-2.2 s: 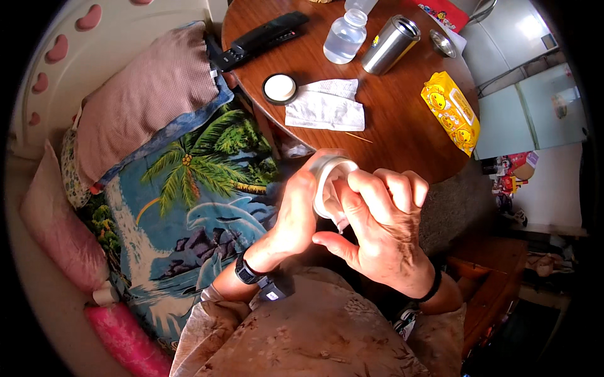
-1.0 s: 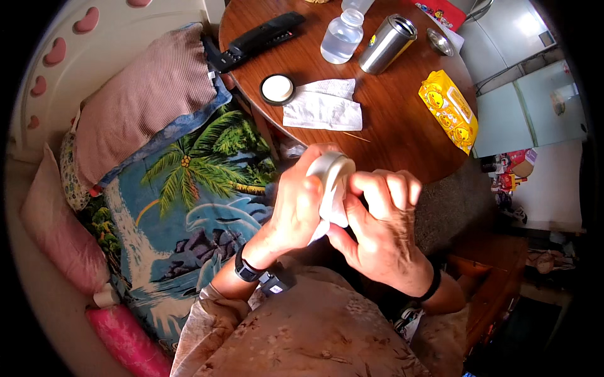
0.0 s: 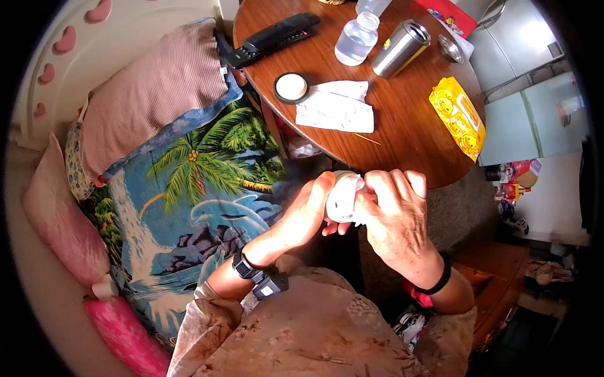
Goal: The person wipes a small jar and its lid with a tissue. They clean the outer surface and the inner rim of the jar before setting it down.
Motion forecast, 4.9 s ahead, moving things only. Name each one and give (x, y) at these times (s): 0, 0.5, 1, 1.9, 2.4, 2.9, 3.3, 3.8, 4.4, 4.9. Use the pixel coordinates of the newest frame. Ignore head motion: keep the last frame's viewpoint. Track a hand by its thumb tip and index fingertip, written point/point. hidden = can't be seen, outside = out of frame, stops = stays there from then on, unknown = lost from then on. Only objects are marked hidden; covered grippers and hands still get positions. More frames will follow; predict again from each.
round white plastic lid with slots: (343, 196) (340, 208) (344, 207) (358, 192) (356, 186) (358, 189) (359, 190) (356, 187) (339, 183) (348, 189)
crumpled white tissue: (347, 200) (446, 207) (449, 222) (404, 211) (379, 185) (375, 208) (371, 196) (367, 182) (445, 206) (416, 237)
left hand: (326, 166)/(358, 197) (311, 152)/(381, 201) (316, 147)/(391, 206) (328, 159)/(373, 166) (339, 165)/(368, 168) (347, 166)/(367, 174) (356, 168)/(363, 180) (355, 164)/(358, 176) (305, 141)/(377, 169) (310, 155)/(385, 172)
right hand: (352, 210)/(361, 195) (455, 220)/(444, 187) (462, 229)/(434, 191) (398, 219)/(404, 200) (372, 200)/(368, 185) (367, 203)/(365, 195) (366, 198)/(363, 192) (359, 195)/(358, 192) (462, 189)/(430, 179) (431, 221)/(407, 211)

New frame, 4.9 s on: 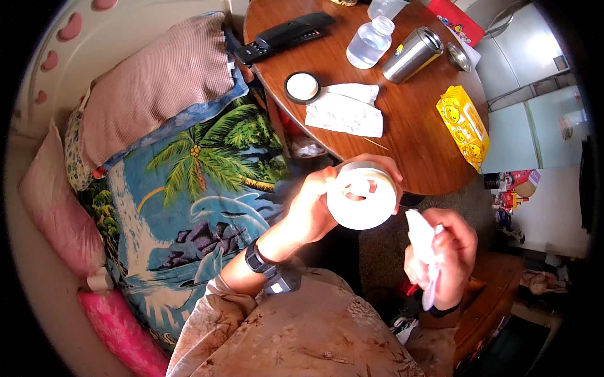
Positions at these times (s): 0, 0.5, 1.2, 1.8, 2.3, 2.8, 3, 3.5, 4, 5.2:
round white plastic lid with slots: (361, 195) (363, 192) (363, 189) (347, 194) (351, 194) (363, 186) (365, 190) (369, 209) (363, 189) (372, 197)
crumpled white tissue: (424, 245) (371, 247) (373, 241) (452, 238) (447, 248) (443, 238) (444, 223) (404, 190) (414, 206) (383, 197)
left hand: (328, 160)/(397, 179) (336, 194)/(375, 160) (344, 192)/(371, 156) (316, 140)/(385, 171) (318, 139)/(391, 170) (315, 134)/(396, 164) (320, 132)/(395, 166) (354, 154)/(390, 188) (340, 151)/(381, 160) (367, 172)/(378, 195)
right hand: (440, 231)/(416, 219) (358, 215)/(353, 207) (358, 211)/(356, 216) (477, 227)/(447, 215) (469, 245)/(441, 224) (456, 239)/(439, 210) (451, 222)/(444, 194) (385, 190)/(386, 172) (395, 198)/(402, 186) (379, 207)/(372, 201)

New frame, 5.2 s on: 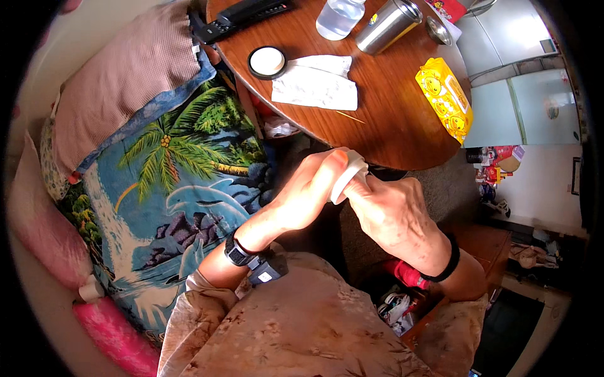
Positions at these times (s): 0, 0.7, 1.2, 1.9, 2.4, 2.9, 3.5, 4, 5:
round white plastic lid with slots: (349, 175) (346, 167) (335, 184) (348, 171) (358, 169) (346, 183) (344, 187) (343, 179) (344, 176)
crumpled white tissue: (362, 175) (359, 213) (440, 206) (438, 210) (422, 194) (367, 168) (365, 174) (362, 171) (443, 206)
left hand: (342, 148)/(357, 173) (343, 147)/(355, 160) (300, 118)/(388, 187) (310, 106)/(388, 163) (318, 111)/(382, 163) (344, 133)/(362, 187) (350, 149)/(354, 191) (345, 137)/(361, 182) (313, 117)/(392, 164)
right hand: (359, 185)/(350, 180) (344, 178)/(336, 188) (451, 202)/(428, 182) (460, 205)/(429, 192) (428, 190)/(415, 171) (375, 187)/(366, 171) (369, 194)/(366, 190) (364, 191)/(356, 184) (471, 213)/(427, 181)

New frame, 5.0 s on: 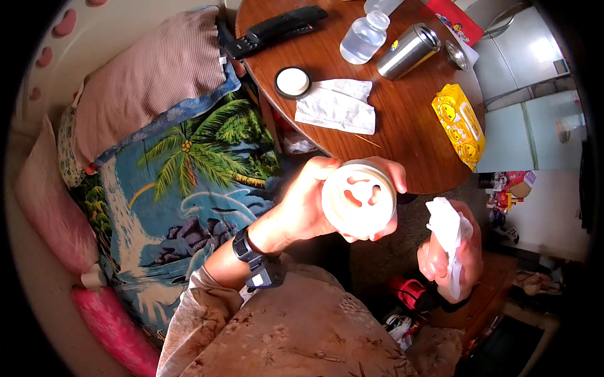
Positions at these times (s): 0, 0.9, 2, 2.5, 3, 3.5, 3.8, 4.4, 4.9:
round white plastic lid with slots: (359, 198) (370, 196) (371, 198) (364, 190) (350, 199) (365, 199) (370, 194) (363, 185) (348, 174)
crumpled white tissue: (448, 231) (366, 240) (373, 241) (363, 229) (450, 237) (425, 248) (393, 201) (391, 189) (365, 202)
left hand: (335, 143)/(403, 189) (341, 158)/(393, 176) (354, 187)/(384, 172) (345, 156)/(374, 167) (310, 122)/(389, 192) (331, 134)/(397, 187) (345, 145)/(389, 177) (342, 142)/(373, 177) (351, 193)/(352, 136)
right hand: (473, 238)/(436, 206) (359, 226)/(358, 211) (369, 215)/(356, 217) (362, 214)/(353, 201) (462, 237)/(442, 209) (430, 250)/(423, 224) (381, 212)/(375, 184) (383, 204)/(370, 173) (385, 186)/(359, 212)

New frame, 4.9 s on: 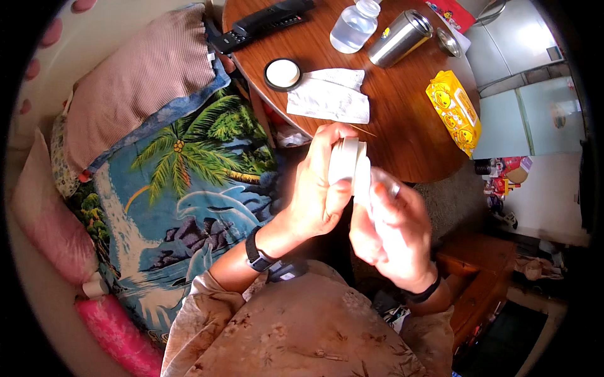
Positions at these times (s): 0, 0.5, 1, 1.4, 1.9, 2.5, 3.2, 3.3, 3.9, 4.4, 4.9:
round white plastic lid with slots: (347, 165) (359, 157) (358, 164) (350, 172) (342, 177) (341, 177) (348, 187) (349, 188) (344, 190) (345, 192) (356, 190)
crumpled white tissue: (366, 193) (368, 199) (376, 191) (366, 190) (362, 192) (377, 173) (430, 189) (423, 194) (376, 187) (427, 199) (393, 208)
left hand: (352, 184)/(348, 125) (373, 160)/(364, 124) (358, 155)/(363, 153) (338, 151)/(351, 176) (325, 144)/(347, 172) (322, 127)/(353, 181) (326, 133)/(373, 202) (330, 134)/(373, 204) (325, 141)/(358, 197) (328, 139)/(377, 211) (325, 159)/(370, 167)
right hand: (386, 176)/(360, 203) (365, 186)/(362, 167) (365, 190)/(363, 170) (355, 189)/(349, 173) (350, 194)/(342, 178) (376, 184)/(359, 170) (448, 188)/(409, 166) (430, 194)/(409, 163) (377, 185)/(364, 170) (442, 195)/(409, 178) (379, 189)/(391, 173)

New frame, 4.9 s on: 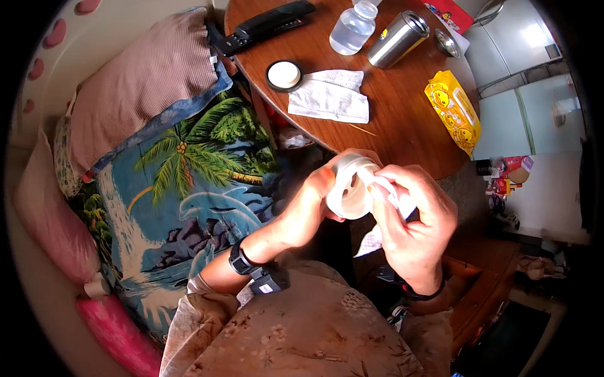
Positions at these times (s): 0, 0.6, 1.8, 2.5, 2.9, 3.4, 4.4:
round white plastic lid with slots: (353, 187) (358, 181) (341, 189) (347, 204) (348, 205) (356, 188) (359, 190)
crumpled white tissue: (389, 203) (375, 208) (462, 223) (435, 232) (430, 242) (365, 233) (363, 233)
left hand: (322, 157)/(367, 165) (348, 171)/(371, 147) (335, 140)/(371, 192) (351, 147)/(384, 217) (349, 146)/(376, 221) (338, 162)/(377, 170) (342, 174)/(366, 156)
right hand: (376, 184)/(386, 168) (367, 179)/(371, 173) (473, 218)/(474, 207) (446, 233)/(444, 199) (442, 248)/(438, 217) (358, 210)/(360, 197) (354, 212)/(352, 204)

